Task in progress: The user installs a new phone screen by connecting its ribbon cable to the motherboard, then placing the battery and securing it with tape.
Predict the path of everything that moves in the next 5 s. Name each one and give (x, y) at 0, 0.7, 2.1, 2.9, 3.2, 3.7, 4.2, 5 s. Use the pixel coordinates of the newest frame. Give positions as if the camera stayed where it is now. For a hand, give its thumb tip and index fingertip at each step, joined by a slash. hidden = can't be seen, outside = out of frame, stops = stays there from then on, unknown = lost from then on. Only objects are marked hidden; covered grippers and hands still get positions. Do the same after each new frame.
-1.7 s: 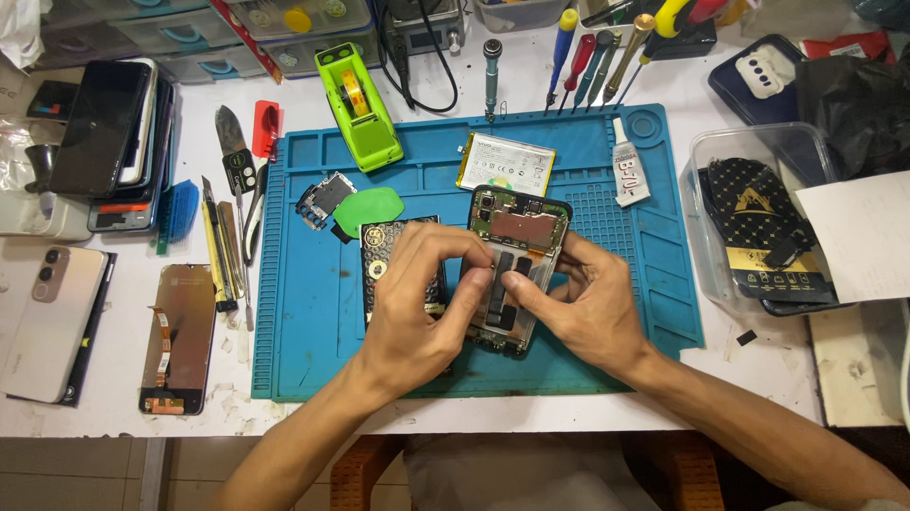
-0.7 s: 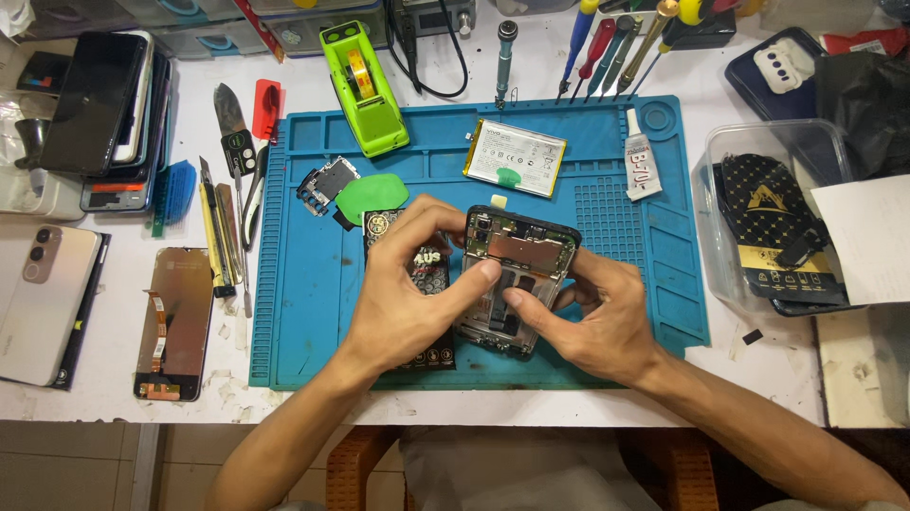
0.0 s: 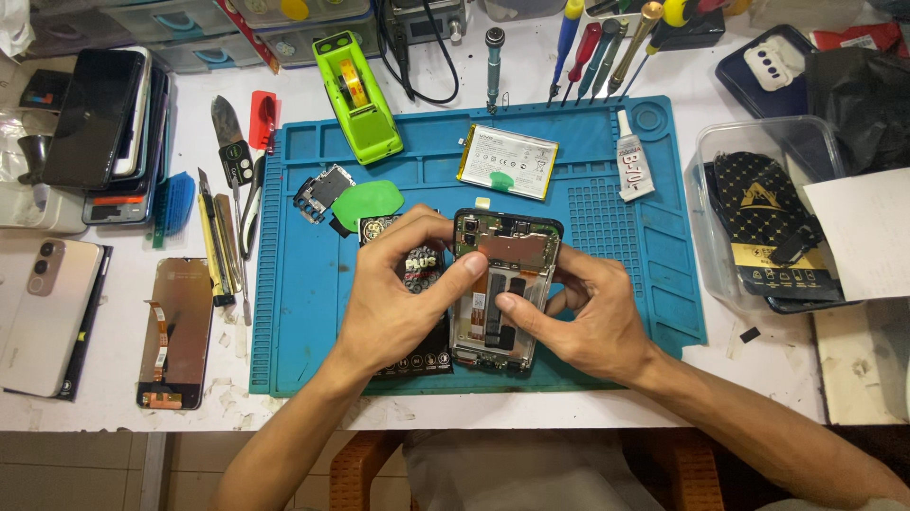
left hand: (481, 259)/(477, 254) (484, 261)/(475, 252) (487, 265)/(469, 260) (483, 263)/(471, 274) (481, 264)/(472, 273) (486, 264)/(473, 270) (485, 262)/(466, 266) (486, 272)/(476, 273)

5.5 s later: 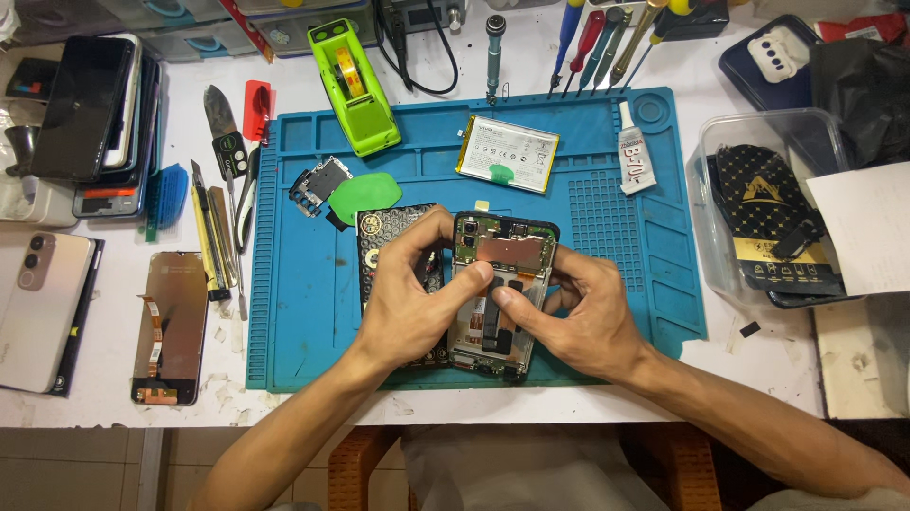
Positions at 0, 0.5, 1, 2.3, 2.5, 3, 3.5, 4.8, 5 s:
opened smartphone with exposed motherboard: (498, 295) (496, 294) (496, 287) (491, 254) (489, 256) (489, 254) (516, 224) (493, 258) (492, 258)
left hand: (488, 271)/(476, 268) (489, 269)/(478, 265) (493, 259)/(484, 244) (482, 224)/(479, 215) (478, 222)/(476, 213) (481, 220)/(479, 209) (512, 285)/(507, 207) (493, 225)/(492, 255) (491, 227)/(486, 262)
right hand: (500, 307)/(507, 266) (495, 302)/(502, 258) (506, 290)/(501, 249) (527, 258)/(545, 281) (529, 261)/(540, 287) (514, 280)/(501, 232) (515, 257)/(533, 201) (503, 296)/(514, 241) (502, 299)/(512, 244)

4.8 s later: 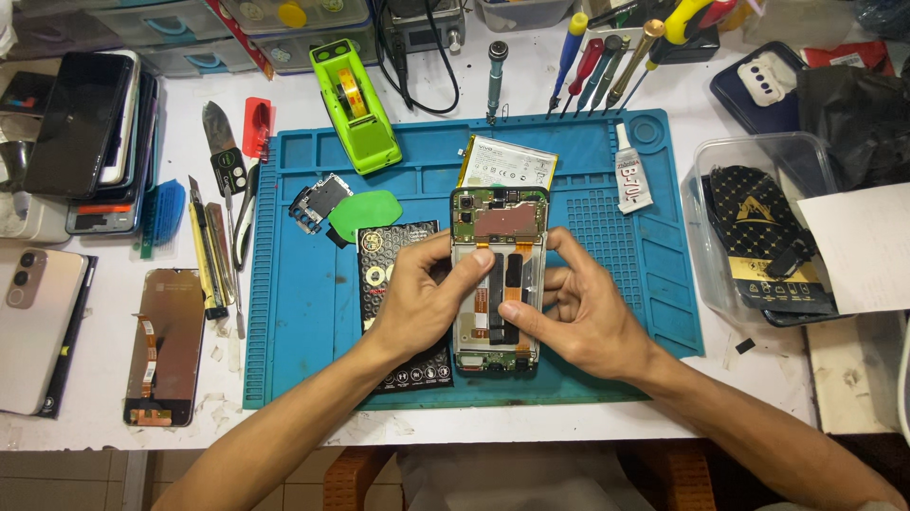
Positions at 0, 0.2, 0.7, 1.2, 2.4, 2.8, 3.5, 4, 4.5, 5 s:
opened smartphone with exposed motherboard: (498, 280) (496, 280) (497, 280) (500, 273) (508, 264) (525, 251) (536, 246) (523, 249) (524, 249) (521, 256)
left hand: (498, 249)/(497, 278) (497, 250)/(492, 285) (498, 252)/(492, 290) (501, 276)/(496, 274) (494, 249)/(454, 198) (540, 299)/(538, 279) (543, 321)/(556, 289) (535, 303)/(530, 284) (533, 298)/(535, 279) (531, 300)/(543, 274)
right hand: (507, 316)/(517, 261) (505, 319)/(515, 265) (502, 320)/(512, 263) (505, 305)/(517, 249) (542, 283)/(515, 224) (562, 268)/(529, 216) (565, 267)/(521, 216) (561, 261)/(512, 221) (560, 264)/(514, 225) (562, 263)/(515, 236)

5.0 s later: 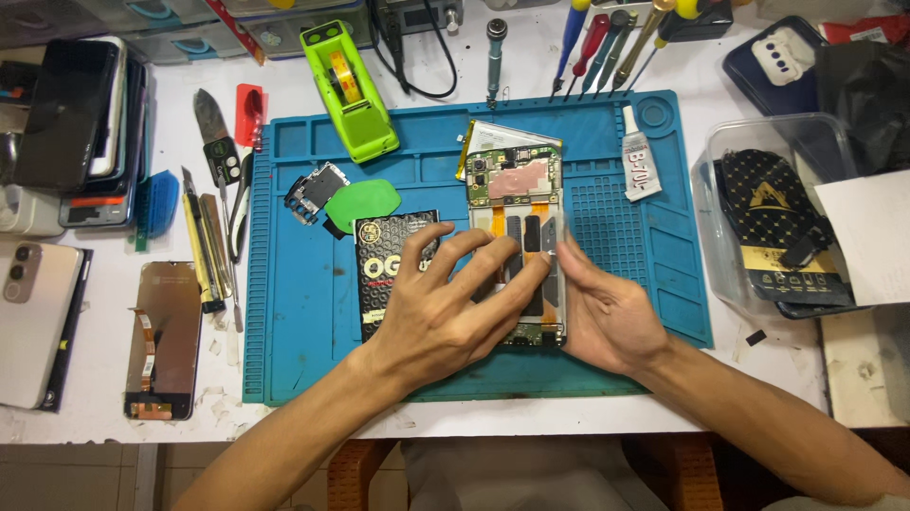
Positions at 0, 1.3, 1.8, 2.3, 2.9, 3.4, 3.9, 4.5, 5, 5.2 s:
opened smartphone with exposed motherboard: (518, 247) (513, 251) (498, 289) (501, 304) (509, 314) (507, 318) (511, 310) (513, 319) stops
left hand: (527, 294)/(539, 266) (512, 279)/(526, 257) (514, 295)/(517, 282) (518, 323)/(516, 293) (522, 319)/(518, 296) (525, 317)/(516, 305) (515, 320)/(516, 290) (520, 317)/(522, 297) (512, 325)/(519, 299) (516, 329)/(524, 305)
right hand: (561, 253)/(511, 225) (556, 252)/(505, 232) (506, 254)/(540, 239) (518, 279)/(485, 278) (520, 280)/(477, 275) (520, 282)/(480, 292) (518, 276)/(473, 274) (518, 276)/(480, 311) (516, 285)/(474, 287) (515, 282)/(477, 296)

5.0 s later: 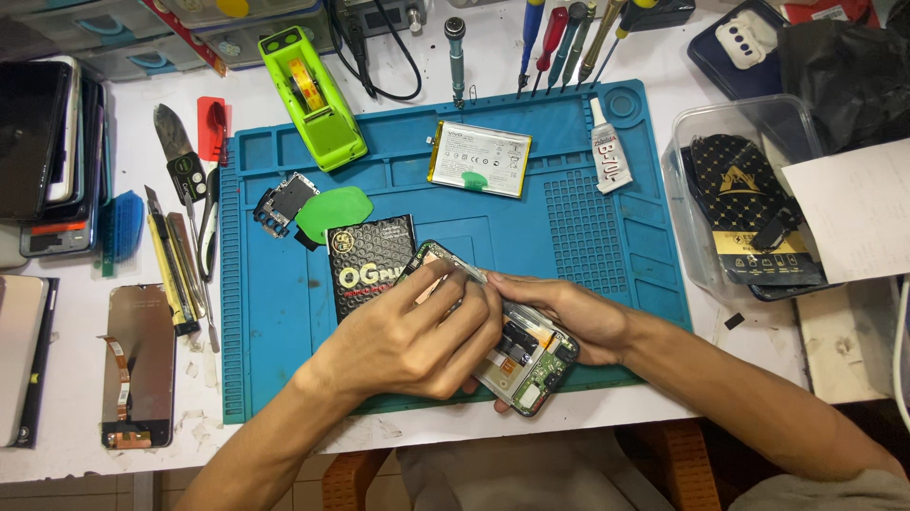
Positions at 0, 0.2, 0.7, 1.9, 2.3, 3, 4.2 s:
opened smartphone with exposed motherboard: (488, 325) (485, 322) (482, 322) (490, 276) (491, 271) (499, 257) (500, 261)
left hand: (486, 331)/(493, 303) (490, 335)/(498, 309) (506, 331)/(493, 328) (508, 307)/(508, 293) (500, 295)/(497, 290) (500, 293)/(507, 279) (519, 313)/(499, 321)
right hand: (493, 287)/(452, 292) (492, 284)/(455, 300) (491, 287)/(447, 289) (512, 258)/(463, 228) (509, 256)/(462, 220) (507, 255)/(466, 211) (519, 236)/(467, 212)

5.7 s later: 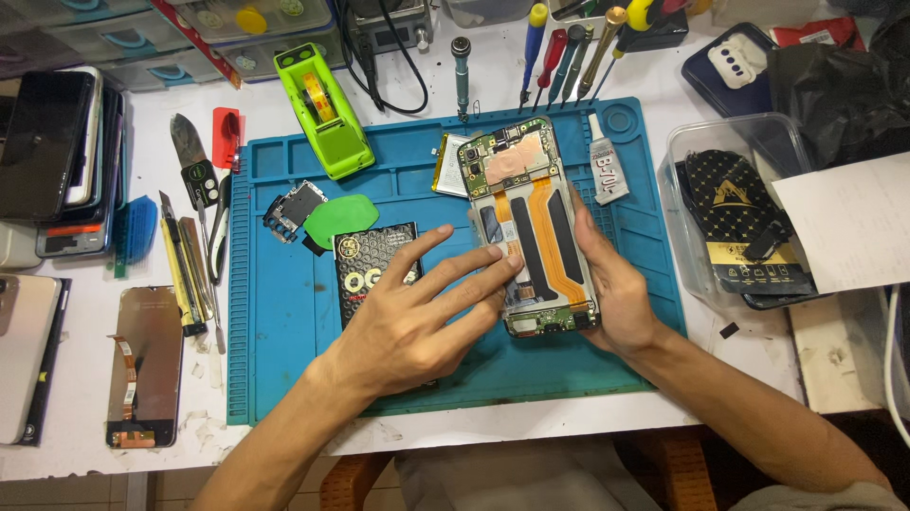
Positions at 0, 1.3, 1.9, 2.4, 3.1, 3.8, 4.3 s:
left hand: (497, 308)/(490, 311) (516, 289)/(490, 315) (506, 286)/(475, 320) (529, 295)/(544, 276) (502, 294)/(509, 230) (492, 307)/(511, 223) (525, 314)/(524, 236)
right hand: (581, 222)/(516, 206) (587, 281)/(589, 220) (580, 270)/(587, 200) (599, 255)/(572, 198) (594, 258)/(582, 208) (580, 253)/(559, 206) (581, 229)/(542, 187)

